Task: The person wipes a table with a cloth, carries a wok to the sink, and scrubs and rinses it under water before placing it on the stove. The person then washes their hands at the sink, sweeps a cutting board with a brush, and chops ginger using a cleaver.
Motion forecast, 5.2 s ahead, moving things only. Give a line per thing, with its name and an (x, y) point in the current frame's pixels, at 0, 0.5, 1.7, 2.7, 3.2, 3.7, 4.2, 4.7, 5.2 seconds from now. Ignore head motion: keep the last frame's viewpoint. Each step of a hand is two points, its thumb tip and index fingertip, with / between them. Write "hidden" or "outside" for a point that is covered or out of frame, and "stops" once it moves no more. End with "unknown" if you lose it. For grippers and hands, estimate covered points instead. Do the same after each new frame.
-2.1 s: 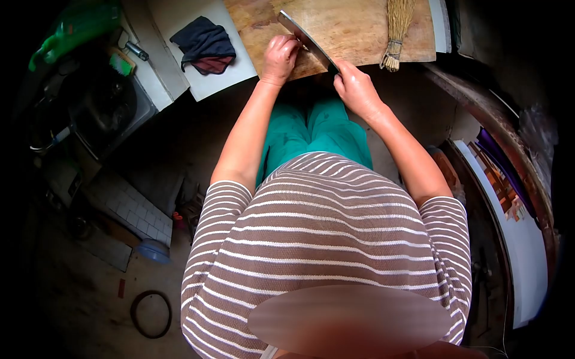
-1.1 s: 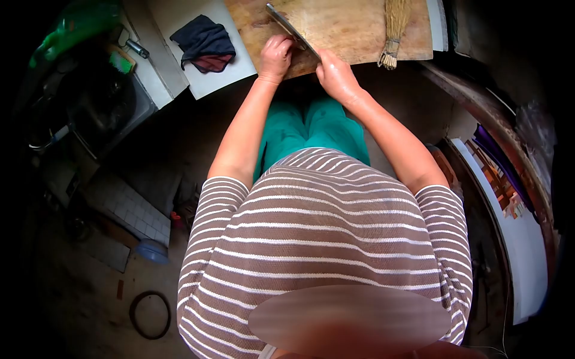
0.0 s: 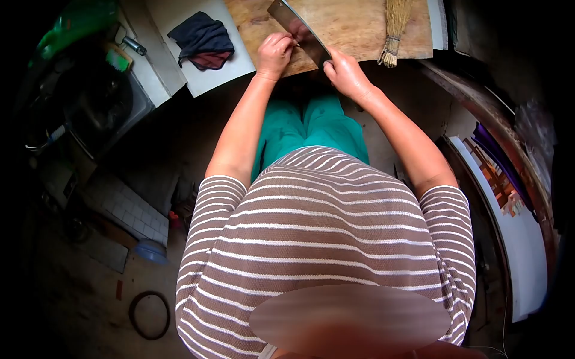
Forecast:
steel cleaver with wooden handle: (302, 35) (278, 40) (345, 32) (303, 31) (302, 33) (290, 36) (286, 40) (293, 36) (304, 31)
cut ginger pieces: (296, 42) (295, 40) (304, 42) (309, 40) (310, 39) (308, 40) (305, 44) (307, 41) (310, 47)
left hand: (292, 45)/(292, 43) (286, 53)/(287, 48) (303, 44)/(310, 35) (300, 46)/(301, 43) (298, 46)/(300, 43) (291, 52)/(294, 47) (287, 55)/(289, 50) (292, 49)/(291, 44) (299, 49)/(298, 43)
right hand: (326, 61)/(322, 49) (307, 72)/(304, 54) (347, 51)/(348, 52) (327, 64)/(325, 52) (325, 65)/(322, 52) (317, 67)/(314, 54) (317, 72)/(313, 60) (321, 64)/(315, 52) (329, 62)/(326, 48)

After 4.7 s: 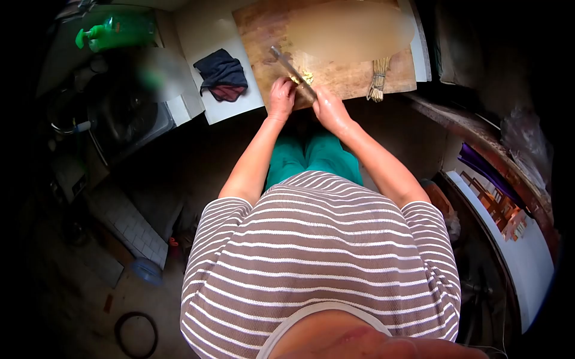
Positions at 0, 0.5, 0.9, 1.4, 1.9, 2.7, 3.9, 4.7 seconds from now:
steel cleaver with wooden handle: (295, 75) (304, 72) (300, 72) (299, 85) (307, 104) (313, 71) (302, 70) (320, 67)
left hand: (294, 88)/(294, 83) (300, 87)/(299, 83) (292, 93)/(292, 87) (283, 107)/(288, 104) (298, 90)/(310, 83) (288, 85)/(291, 77) (289, 90)/(296, 82) (288, 83)/(292, 78)
right hand: (316, 100)/(312, 89) (323, 97)/(321, 86) (321, 97)/(317, 86) (330, 105)/(328, 91) (333, 116)/(333, 108) (327, 98)/(326, 87) (320, 89)/(319, 81) (333, 90)/(330, 86)

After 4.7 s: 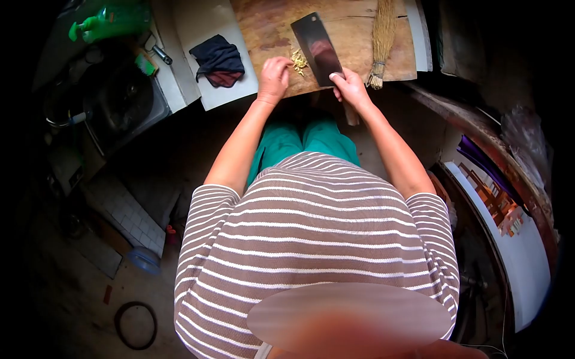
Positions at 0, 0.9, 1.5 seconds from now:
steel cleaver with wooden handle: (319, 53) (302, 71) (322, 6)
left hand: (286, 68)/(290, 64) (262, 48)/(265, 42) (307, 81)/(297, 89)
right hand: (331, 76)/(329, 72) (331, 89)/(326, 75) (348, 72)/(347, 70)

